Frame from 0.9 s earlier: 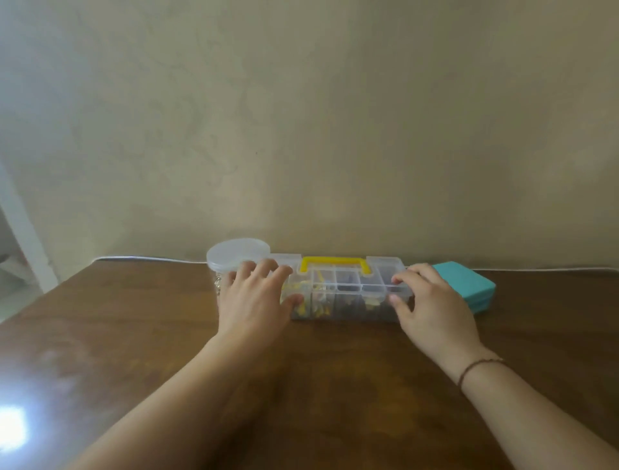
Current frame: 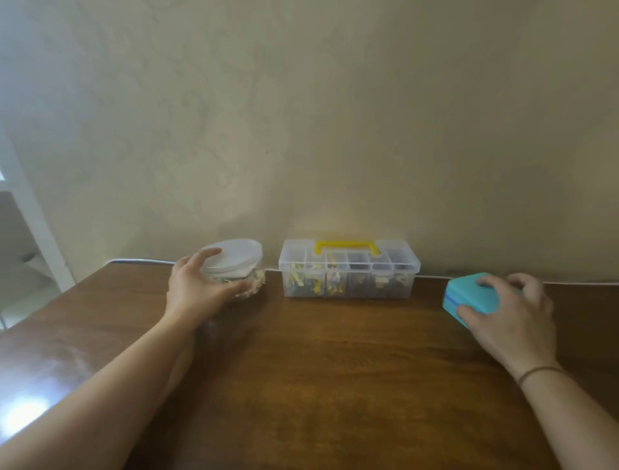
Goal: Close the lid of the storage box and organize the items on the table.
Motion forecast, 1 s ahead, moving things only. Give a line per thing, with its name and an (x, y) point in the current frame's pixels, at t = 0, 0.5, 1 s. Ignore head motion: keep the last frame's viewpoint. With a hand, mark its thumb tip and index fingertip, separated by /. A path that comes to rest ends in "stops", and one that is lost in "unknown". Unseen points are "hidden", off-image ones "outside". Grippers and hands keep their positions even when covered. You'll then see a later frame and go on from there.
round clear lidded jar of jewelry: (233, 268) (322, 235) (315, 237)
small teal case: (476, 300) (481, 297) (385, 240)
left hand: (252, 283)/(224, 249) (339, 250)/(305, 205) (321, 272)/(267, 223)
right hand: (460, 312)/(478, 287) (462, 308)/(497, 275) (360, 256)/(390, 229)

